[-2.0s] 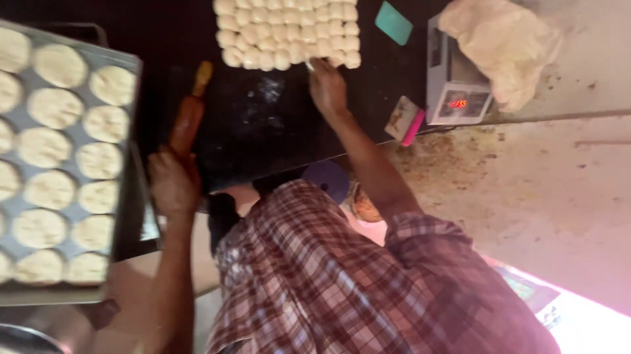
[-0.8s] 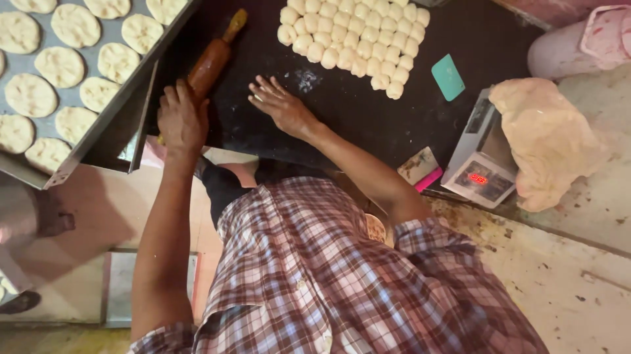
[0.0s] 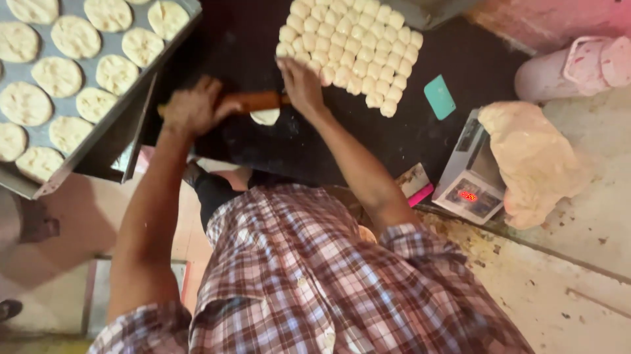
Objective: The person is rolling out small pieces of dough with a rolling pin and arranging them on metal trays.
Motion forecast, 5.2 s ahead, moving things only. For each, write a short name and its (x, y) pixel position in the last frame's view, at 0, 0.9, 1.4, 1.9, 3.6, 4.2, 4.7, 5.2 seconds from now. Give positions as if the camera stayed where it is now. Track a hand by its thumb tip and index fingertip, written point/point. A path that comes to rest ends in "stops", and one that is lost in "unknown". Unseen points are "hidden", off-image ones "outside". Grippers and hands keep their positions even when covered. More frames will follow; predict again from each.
wooden rolling pin: (240, 103) (211, 87) (217, 94) (235, 108) (241, 94) stops
metal tray of dough discs: (74, 79) (74, 79) (74, 79) (74, 79) outside outside outside outside
small dough piece: (265, 114) (126, 27) outside outside hidden outside outside hidden
left hand: (241, 116)/(219, 94) (214, 110)/(190, 97) (224, 114)/(204, 96) (189, 125)/(175, 94) outside outside outside (103, 110)/(68, 80)
right hand: (279, 65)/(276, 57) (131, 12)/(138, 9) outside (243, 115)/(250, 82) (247, 108)/(254, 74) (259, 88)/(273, 58) (262, 84)/(275, 60) (323, 105)/(324, 100)

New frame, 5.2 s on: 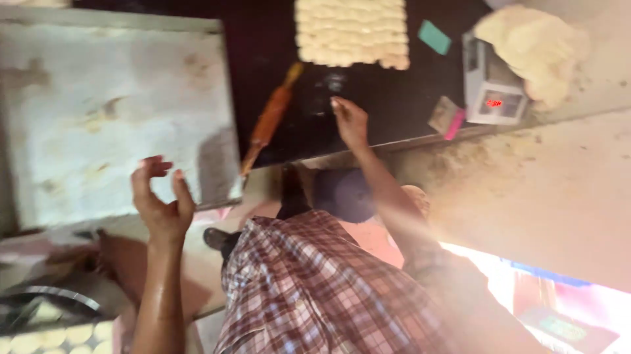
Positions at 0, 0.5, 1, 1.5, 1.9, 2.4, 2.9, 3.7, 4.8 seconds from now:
wooden rolling pin: (270, 118) (278, 136) (261, 137) (258, 115) (263, 109) (273, 117) (244, 127) (258, 144) (265, 151)
small dough piece: hidden hidden hidden hidden hidden hidden hidden (355, 116) (320, 142)
left hand: (175, 173)/(149, 157) (287, 169)/(274, 137) (137, 221)/(83, 219) outside outside (91, 282)/(52, 286) (92, 241)/(33, 252) (280, 154)/(262, 140) (284, 171)/(258, 156)
right hand: (335, 107)/(334, 102) (361, 94)/(361, 88) (266, 145)/(260, 135) (243, 128)/(238, 113) (242, 120)/(240, 100) (263, 132)/(271, 104) (321, 139)/(327, 129) (367, 119)/(366, 108) (317, 158)/(310, 127)

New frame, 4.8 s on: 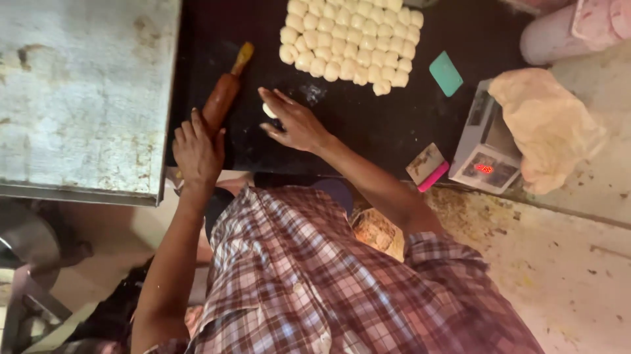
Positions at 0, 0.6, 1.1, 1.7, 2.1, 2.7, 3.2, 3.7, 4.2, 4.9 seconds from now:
wooden rolling pin: (216, 108) (246, 114) (204, 110) (217, 99) (219, 103) (219, 110) (206, 100) (201, 102) (195, 94) (223, 108)
small dough piece: (270, 108) (271, 119) (265, 112) (143, 149) (139, 181) stops
small dough piece: hidden hidden hidden hidden hidden hidden (262, 54) (254, 65) (248, 76) (147, 157)
left hand: (223, 133)/(191, 108) (248, 129)/(229, 107) (214, 130)/(185, 120) (211, 132)/(194, 115) (208, 132)/(199, 114) (195, 128)/(180, 115) (207, 127)/(179, 110) (207, 127)/(178, 111) (206, 121)/(176, 107) (220, 126)/(195, 110)
right hand: (264, 126)/(260, 88) (283, 76)/(280, 70) (266, 110)/(263, 93) (144, 152)/(129, 149) (106, 153)/(94, 146) (136, 141)/(146, 131) (267, 66)/(261, 49) (264, 88)/(250, 72) (255, 89)/(239, 76) (256, 91)/(251, 73)

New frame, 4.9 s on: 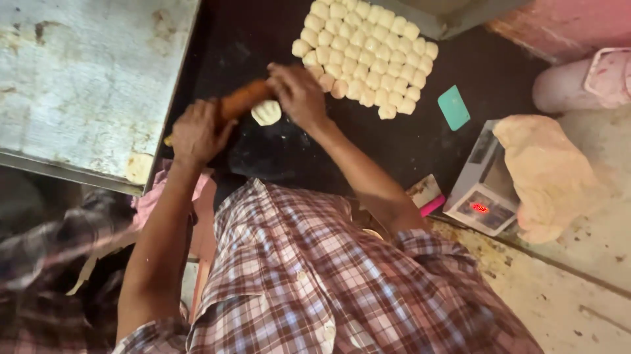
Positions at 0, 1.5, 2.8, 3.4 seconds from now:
wooden rolling pin: (237, 104) (223, 98) (219, 100) (231, 107)
left hand: (232, 119)/(210, 99) (212, 122)/(202, 108) (221, 123)/(198, 105) (231, 128)/(209, 112)
right hand: (273, 89)/(271, 72) (108, 101)/(129, 108) (289, 104)/(291, 73) (296, 109)/(289, 92)

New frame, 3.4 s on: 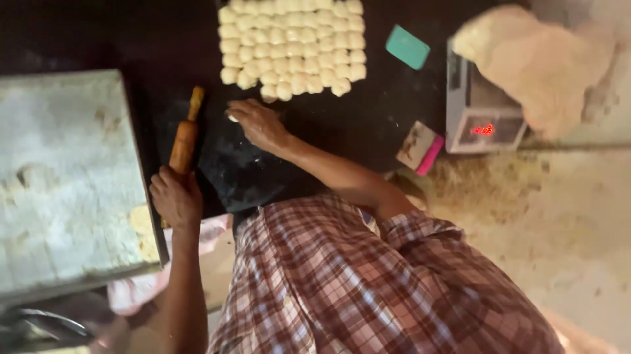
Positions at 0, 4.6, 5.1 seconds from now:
small dough piece: (234, 116) (385, 144) (385, 144)
right hand: (247, 124)/(232, 111) (297, 225)/(295, 210) (298, 226)/(296, 212)

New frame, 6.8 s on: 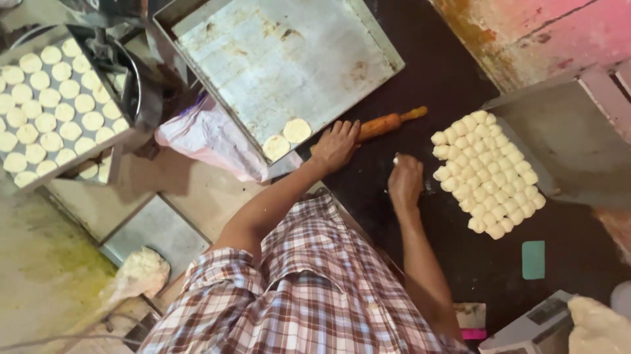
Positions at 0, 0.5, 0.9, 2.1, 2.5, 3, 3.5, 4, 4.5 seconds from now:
wooden rolling pin: (370, 129) (373, 129) (380, 126) (372, 131) (377, 133) (372, 137) (382, 150) (371, 133) (381, 137)
small dough piece: (397, 160) (399, 159) (408, 164) (399, 163) (346, 129) (326, 102) (334, 116) (307, 103) (307, 103)
small dough piece: hidden hidden (454, 143) (454, 143) (454, 143) (454, 143) (454, 143) (454, 143) (435, 175)
left hand: (359, 147)/(356, 120) (360, 144)/(357, 123) (361, 143)/(366, 116) (363, 144)/(353, 122) (359, 143)/(353, 133) (356, 145)/(358, 128) (358, 141)/(362, 131) (356, 146)/(354, 122) (372, 153)/(365, 129)
right hand: (399, 163)/(402, 150) (403, 165)/(399, 151) (383, 174)/(407, 148) (399, 158)/(408, 154) (351, 126)/(347, 118) (334, 83)/(333, 68) (317, 121)/(330, 119) (433, 152)/(446, 142) (432, 184)/(451, 171)

